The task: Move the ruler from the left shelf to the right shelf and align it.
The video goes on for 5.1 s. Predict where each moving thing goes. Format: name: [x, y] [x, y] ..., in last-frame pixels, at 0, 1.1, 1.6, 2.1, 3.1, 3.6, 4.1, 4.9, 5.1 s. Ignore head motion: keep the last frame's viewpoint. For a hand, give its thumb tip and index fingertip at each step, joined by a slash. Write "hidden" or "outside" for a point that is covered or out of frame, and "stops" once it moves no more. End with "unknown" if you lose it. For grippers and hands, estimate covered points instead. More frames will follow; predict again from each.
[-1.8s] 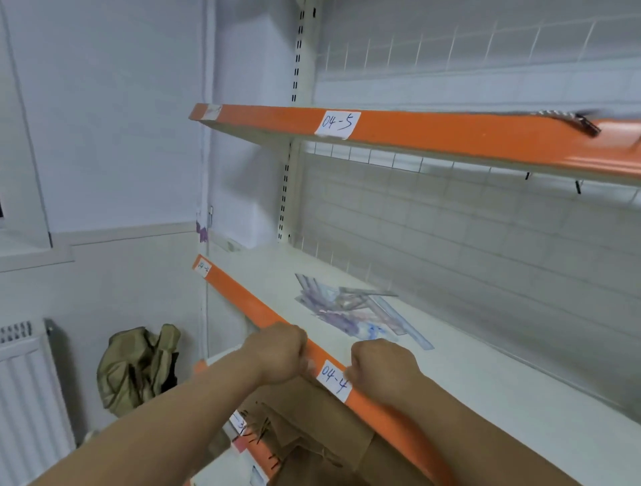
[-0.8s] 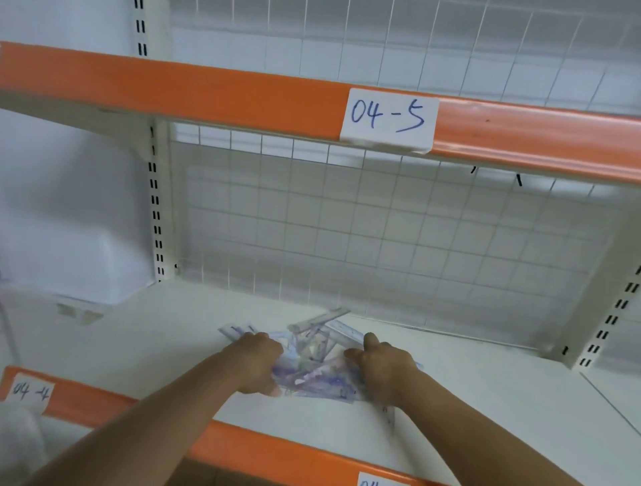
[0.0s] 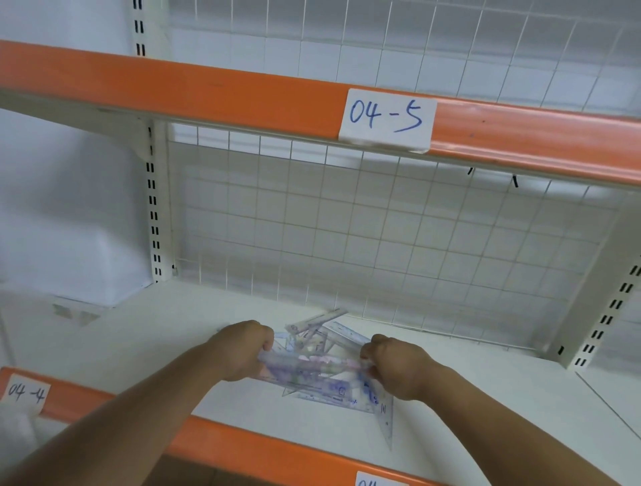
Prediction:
pink patterned ruler: [329, 363] [538, 438] outside outside outside outside outside outside outside
clear straight ruler: [296, 365] [484, 434] outside outside outside outside outside stops
left hand: [262, 361]/[269, 344] [437, 419]/[437, 393] outside outside outside outside outside outside outside
right hand: [366, 364]/[362, 354] [584, 454]/[570, 434] outside outside outside outside outside outside outside

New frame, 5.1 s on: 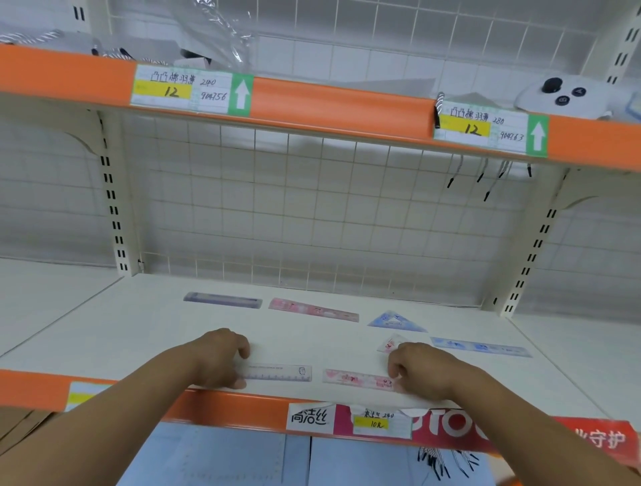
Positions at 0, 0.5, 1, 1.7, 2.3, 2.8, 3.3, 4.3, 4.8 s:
pink patterned ruler: [364, 380] [366, 376] [364, 371] [364, 370] [361, 369] [327, 332] [302, 303] [292, 303] [314, 309]
right hand: [394, 377]/[386, 374] [395, 373]/[385, 367] [397, 379]/[381, 358] [399, 379]/[384, 357] [392, 375]/[377, 358] [352, 342]/[346, 325] [324, 311]/[322, 301] [304, 311]/[299, 311] [294, 374]/[297, 359]

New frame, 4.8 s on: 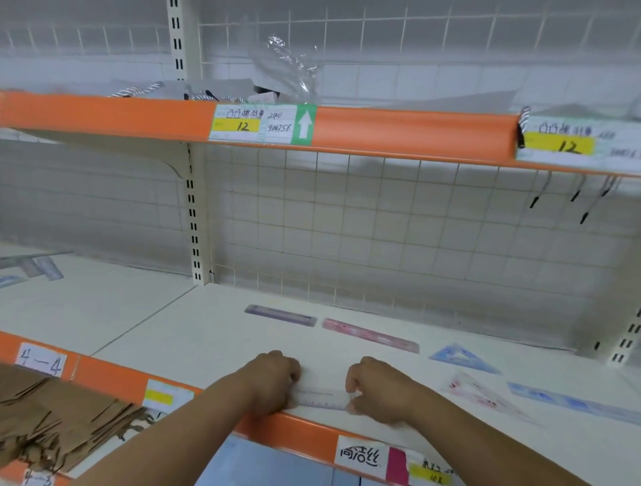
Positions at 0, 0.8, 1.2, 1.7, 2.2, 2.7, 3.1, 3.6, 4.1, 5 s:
clear straight ruler: [320, 398] [322, 399] [321, 396] [308, 389] [258, 351] [264, 312] [268, 308] [268, 308] [258, 306] [212, 311]
left hand: [293, 394]/[300, 370] [286, 389]/[288, 384] [286, 385]/[284, 383] [272, 378]/[285, 367] [240, 352]/[246, 333] [208, 369]/[211, 345] [202, 363]/[202, 342] [201, 363]/[202, 343] [200, 358]/[198, 339] outside
right hand: [345, 402]/[349, 386] [343, 402]/[347, 386] [344, 406]/[341, 383] [332, 394]/[327, 365] [300, 358]/[298, 338] [305, 321]/[304, 315] [297, 311]/[301, 306] [300, 315]/[302, 315] [283, 305]/[288, 303] [16, 328]/[40, 327]

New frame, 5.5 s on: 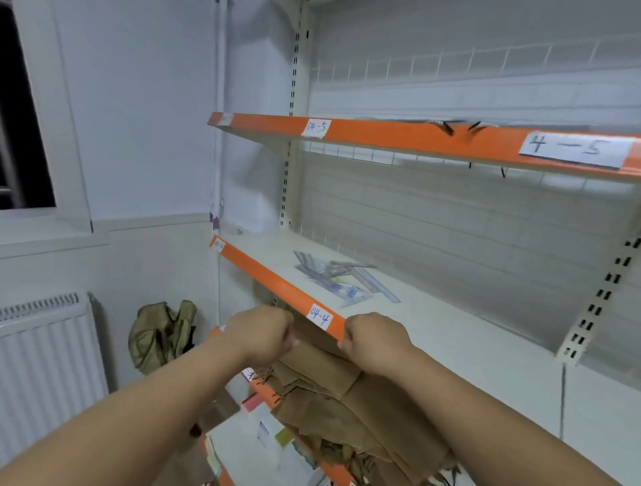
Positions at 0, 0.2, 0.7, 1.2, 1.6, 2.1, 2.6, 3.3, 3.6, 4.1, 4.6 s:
clear straight ruler: hidden hidden hidden [311, 273] [319, 277] [329, 279] [331, 275] [328, 274] [326, 274] [333, 274] [356, 281]
clear straight ruler: hidden hidden hidden [296, 253] [308, 265] [309, 273] [300, 272] [283, 276] [277, 273] [314, 250] [338, 260]
left hand: [300, 336]/[285, 337] [286, 313]/[274, 313] [282, 269]/[273, 270] [289, 254]/[288, 254] [296, 257]/[315, 258] [300, 263]/[313, 265] [291, 264]/[303, 268] [294, 268]/[298, 261] [286, 263]/[289, 260] [299, 253]/[302, 249] [325, 260]/[327, 262]
right hand: [339, 334]/[350, 331] [328, 310]/[335, 311] [335, 271]/[336, 277] [327, 274]/[333, 277] [334, 281]/[341, 281] [340, 287]/[351, 289] [339, 286]/[350, 285] [337, 284]/[348, 284] [334, 284]/[345, 283] [343, 286]/[352, 286] [363, 297]/[376, 296]

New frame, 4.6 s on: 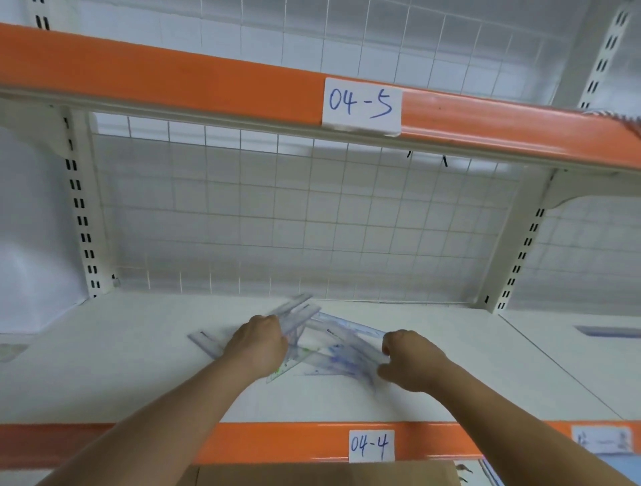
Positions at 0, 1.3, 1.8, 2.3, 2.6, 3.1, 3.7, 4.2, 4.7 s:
clear straight ruler: [358, 344] outside outside outside outside outside outside outside outside
clear straight ruler: [295, 321] outside outside outside outside outside outside stops
left hand: [282, 331]/[276, 330] outside outside outside outside outside outside stops
right hand: [380, 363]/[385, 349] outside outside outside outside outside outside outside outside

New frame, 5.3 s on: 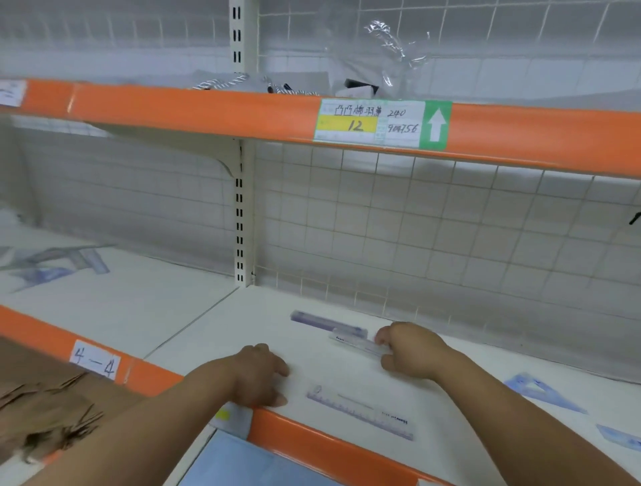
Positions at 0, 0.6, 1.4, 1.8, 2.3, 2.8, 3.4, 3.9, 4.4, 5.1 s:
clear straight ruler: [362, 345] [318, 318] [318, 319] [327, 324] [327, 324] [327, 324] [327, 324] [327, 324] [327, 324] hidden
clear straight ruler: [361, 410] [361, 410] [361, 410] [361, 410] [353, 408] [353, 404] [352, 398] [343, 359] [325, 318] [322, 321]
left hand: [288, 396]/[291, 361] [260, 394]/[267, 357] [259, 396]/[268, 356] [287, 402]/[297, 358] [298, 412]/[303, 369] [299, 412]/[302, 370] [299, 412]/[306, 363] [291, 400]/[287, 364] [269, 392]/[256, 368] [269, 389]/[258, 363]
right hand: [379, 353]/[371, 335] [340, 320]/[334, 319] [336, 320]/[331, 311] [354, 373]/[360, 361] [396, 417]/[403, 420] [400, 411]/[391, 398] [398, 413]/[400, 417] [387, 371]/[386, 376] [354, 325]/[352, 326] [352, 329]/[354, 329]

